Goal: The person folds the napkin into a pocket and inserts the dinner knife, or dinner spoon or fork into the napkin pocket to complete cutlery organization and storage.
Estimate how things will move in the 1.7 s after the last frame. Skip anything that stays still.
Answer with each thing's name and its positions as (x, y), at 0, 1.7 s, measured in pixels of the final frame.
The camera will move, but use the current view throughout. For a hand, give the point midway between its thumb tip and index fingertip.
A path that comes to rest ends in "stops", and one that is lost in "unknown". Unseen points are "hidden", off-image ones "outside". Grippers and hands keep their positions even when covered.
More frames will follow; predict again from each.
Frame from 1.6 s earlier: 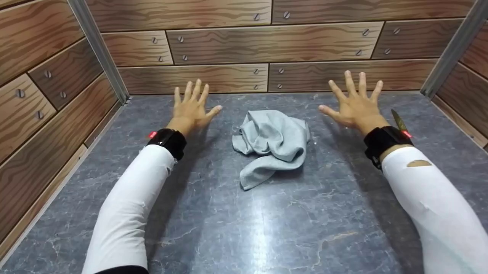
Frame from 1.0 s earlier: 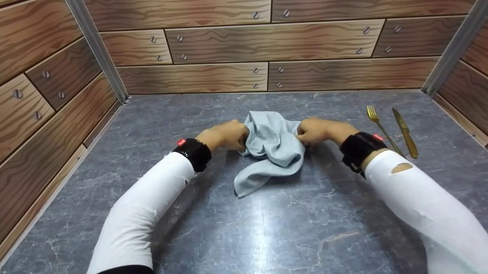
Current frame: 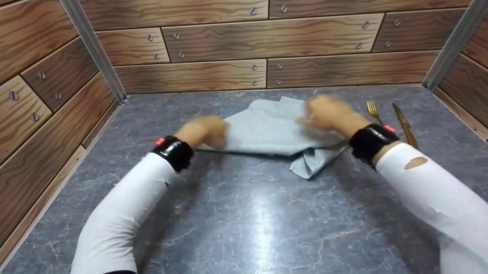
light blue-gray cloth napkin: (274, 131) (277, 114)
left hand: (228, 147) (267, 145)
right hand: (309, 126) (308, 141)

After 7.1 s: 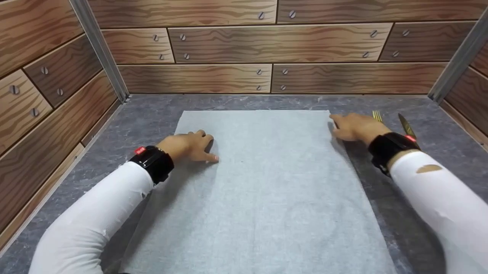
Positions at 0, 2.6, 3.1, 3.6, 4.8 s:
light blue-gray cloth napkin: (259, 183) (263, 161) stops
right hand: (336, 128) (383, 219) (378, 231) (306, 177) (310, 170)

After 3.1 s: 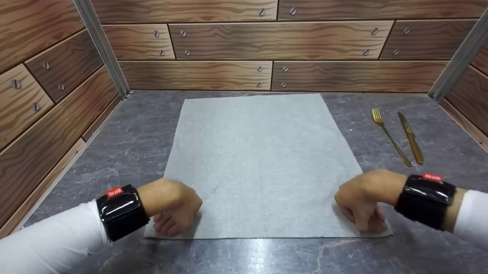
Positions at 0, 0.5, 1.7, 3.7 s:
left hand: (176, 230) (237, 178) (237, 171) (268, 152)
right hand: (374, 227) (305, 174) (309, 167) (279, 148)

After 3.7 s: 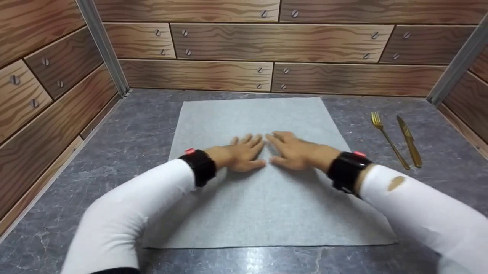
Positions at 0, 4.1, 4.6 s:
light blue-gray cloth napkin: (262, 166) (273, 191) (272, 192)
left hand: (267, 153) (217, 125) (209, 124)

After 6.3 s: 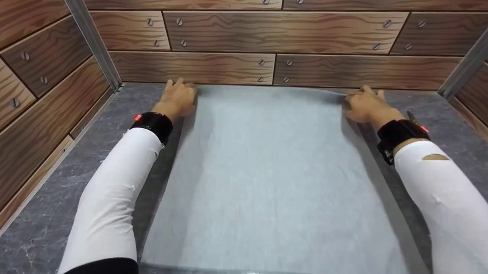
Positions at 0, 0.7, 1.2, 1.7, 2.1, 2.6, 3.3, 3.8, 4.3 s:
light blue-gray cloth napkin: (273, 174) (275, 180) (274, 159) (276, 168) (276, 151) (276, 152) (277, 138) (278, 142) (277, 144)
left hand: (200, 107) (196, 144) (204, 126) (194, 151) (196, 141) (187, 160) (196, 148) (214, 165) (226, 170)
right hand: (350, 112) (363, 149) (358, 132) (374, 163) (368, 148) (377, 165) (374, 151) (363, 165) (341, 174)

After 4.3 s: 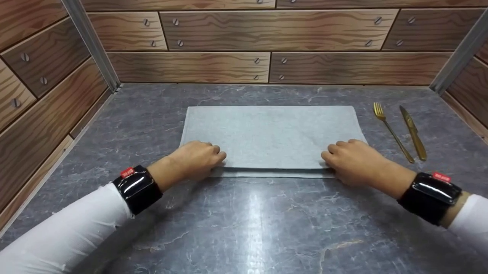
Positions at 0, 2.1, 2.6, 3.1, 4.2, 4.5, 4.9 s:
left hand: (224, 166) (240, 178) (185, 177) (184, 171) (185, 164) (184, 169) (182, 165)
right hand: (335, 167) (377, 181) (369, 183) (333, 183) stops

